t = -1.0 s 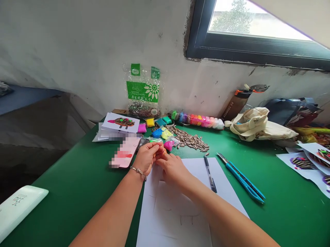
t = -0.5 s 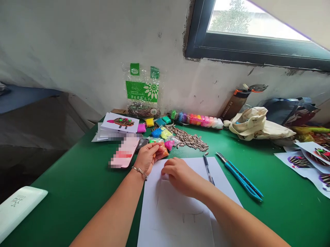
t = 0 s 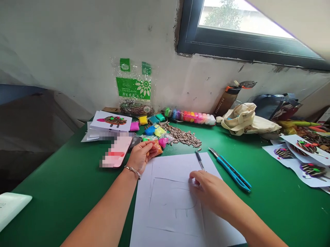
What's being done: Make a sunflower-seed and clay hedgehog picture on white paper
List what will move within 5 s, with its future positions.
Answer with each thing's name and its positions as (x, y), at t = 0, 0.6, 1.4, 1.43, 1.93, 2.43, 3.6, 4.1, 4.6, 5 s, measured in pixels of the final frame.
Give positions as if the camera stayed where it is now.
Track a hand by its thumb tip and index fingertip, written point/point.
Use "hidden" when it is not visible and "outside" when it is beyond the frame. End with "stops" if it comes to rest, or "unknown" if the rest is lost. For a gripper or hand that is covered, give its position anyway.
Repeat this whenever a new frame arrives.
small white paper with hedgehog sketch: (174, 205) (168, 182) (169, 181) (169, 181) (170, 180) (175, 175) (175, 185) stops
small piece of orange clay: (153, 144) (153, 144) (152, 144) (153, 144) (153, 144) (150, 141) hidden hidden (173, 159) (178, 160)
left hand: (153, 144)/(155, 143) (153, 144)/(154, 143) (154, 144)/(155, 143) (155, 144)/(155, 143) (155, 143)/(155, 143) (151, 141)/(150, 139) (152, 142)/(173, 138) (166, 144)/(178, 141) (175, 152)/(179, 154) (182, 158)/(185, 161)
right hand: (197, 186)/(191, 183) (187, 164)/(186, 170) (182, 194)/(174, 178) (181, 200)/(173, 182) (189, 192)/(179, 183) (152, 203)/(146, 194) (143, 176)/(147, 145) (156, 162)/(159, 138) (173, 165)/(169, 158) (181, 165)/(176, 160)

